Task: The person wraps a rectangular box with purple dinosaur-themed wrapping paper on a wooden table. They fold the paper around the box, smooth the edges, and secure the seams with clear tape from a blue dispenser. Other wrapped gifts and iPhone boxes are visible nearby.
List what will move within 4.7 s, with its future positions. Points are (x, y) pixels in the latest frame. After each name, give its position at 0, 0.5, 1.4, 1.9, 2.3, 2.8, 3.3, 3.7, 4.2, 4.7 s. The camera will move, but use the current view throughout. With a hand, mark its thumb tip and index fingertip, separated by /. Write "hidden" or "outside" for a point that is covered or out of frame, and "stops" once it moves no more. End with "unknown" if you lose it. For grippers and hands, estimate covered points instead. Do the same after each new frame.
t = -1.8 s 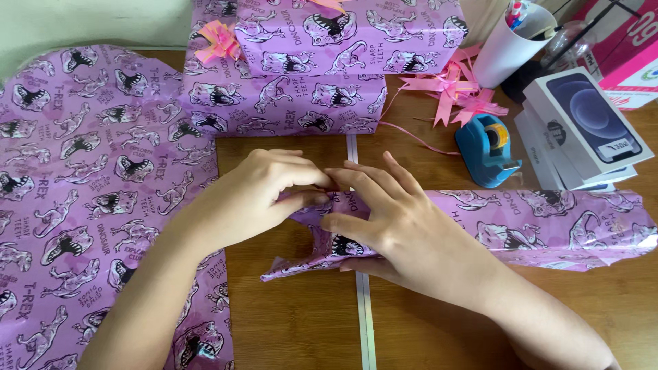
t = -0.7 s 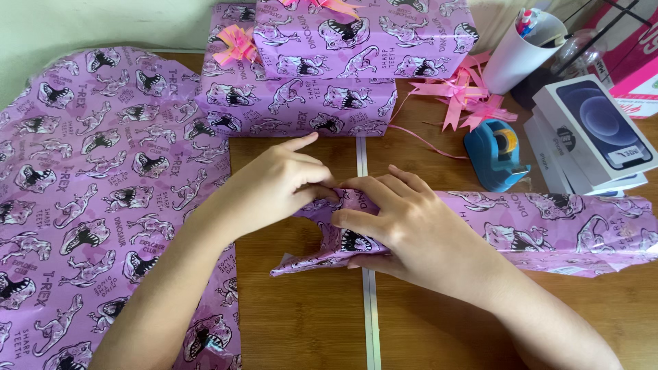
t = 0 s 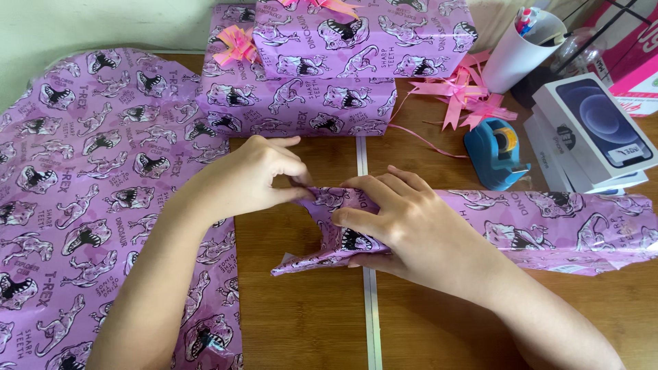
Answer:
left hand: (307, 191)/(303, 191) (297, 194)/(295, 195) (284, 215)/(276, 186) (334, 217)/(329, 202) (322, 206)/(341, 190) (315, 198)/(337, 189) (314, 201)/(330, 189) (300, 195)/(311, 188) (292, 203)/(309, 187) (297, 168)/(286, 161)
right hand: (357, 263)/(341, 220) (359, 263)/(342, 220) (356, 260)/(345, 187) (353, 264)/(352, 201) (358, 264)/(338, 216) (357, 266)/(337, 218) (359, 266)/(339, 219) (362, 265)/(340, 218) (360, 262)/(335, 204) (427, 272)/(407, 178)

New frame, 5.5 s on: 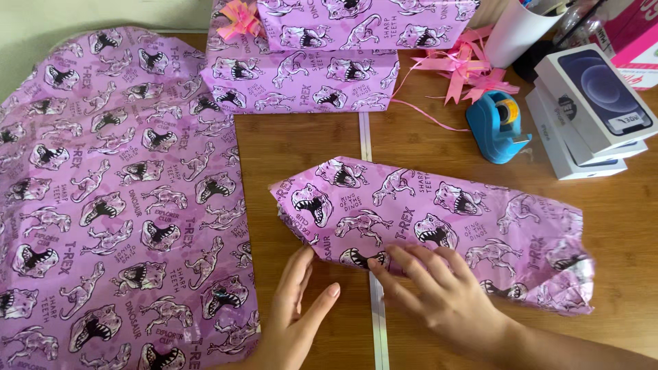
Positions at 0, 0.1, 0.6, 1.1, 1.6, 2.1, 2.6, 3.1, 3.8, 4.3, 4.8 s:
long box in purple dinosaur wrapping paper: (437, 232) (436, 232) (436, 237) (448, 239) (474, 208) (450, 236) (446, 245) (398, 258) (372, 250) stops
left hand: (334, 285)/(314, 246) (337, 281)/(315, 240) (344, 255)/(333, 221) (344, 254)/(329, 205) (330, 252)/(329, 223) (346, 257)/(333, 226) (343, 232)/(343, 221) (323, 170)/(328, 164) (325, 150)/(310, 122) (322, 149)/(321, 131) (322, 148)/(325, 136)
right hand: (395, 296)/(376, 262) (395, 295)/(378, 246) (399, 212)/(403, 162) (422, 218)/(433, 161) (448, 219)/(423, 186) (406, 293)/(383, 256) (357, 176)/(348, 165) (373, 147)/(370, 153) (377, 144)/(398, 100) (382, 145)/(387, 102) (381, 137)/(385, 109)

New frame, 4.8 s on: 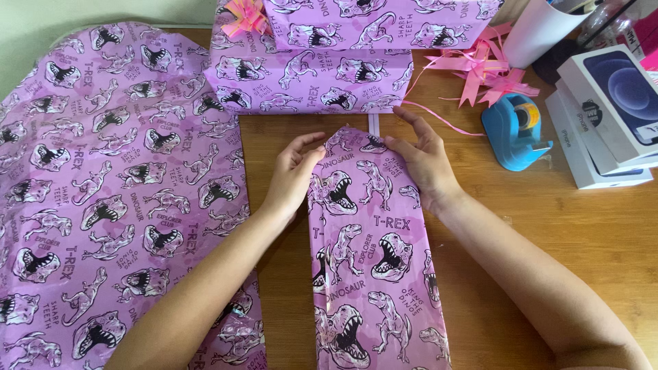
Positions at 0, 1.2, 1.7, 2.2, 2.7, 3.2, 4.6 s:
left hand: (326, 150)/(329, 137) (345, 173)/(349, 158) (342, 170)/(345, 158) (339, 169)/(336, 162) (336, 167)/(336, 168) stops
right hand: (387, 140)/(393, 110) (382, 162)/(372, 151) (384, 157)/(370, 155) (384, 158)/(370, 156) (390, 152)/(366, 151) (386, 156)/(363, 156) (414, 141)/(368, 125)

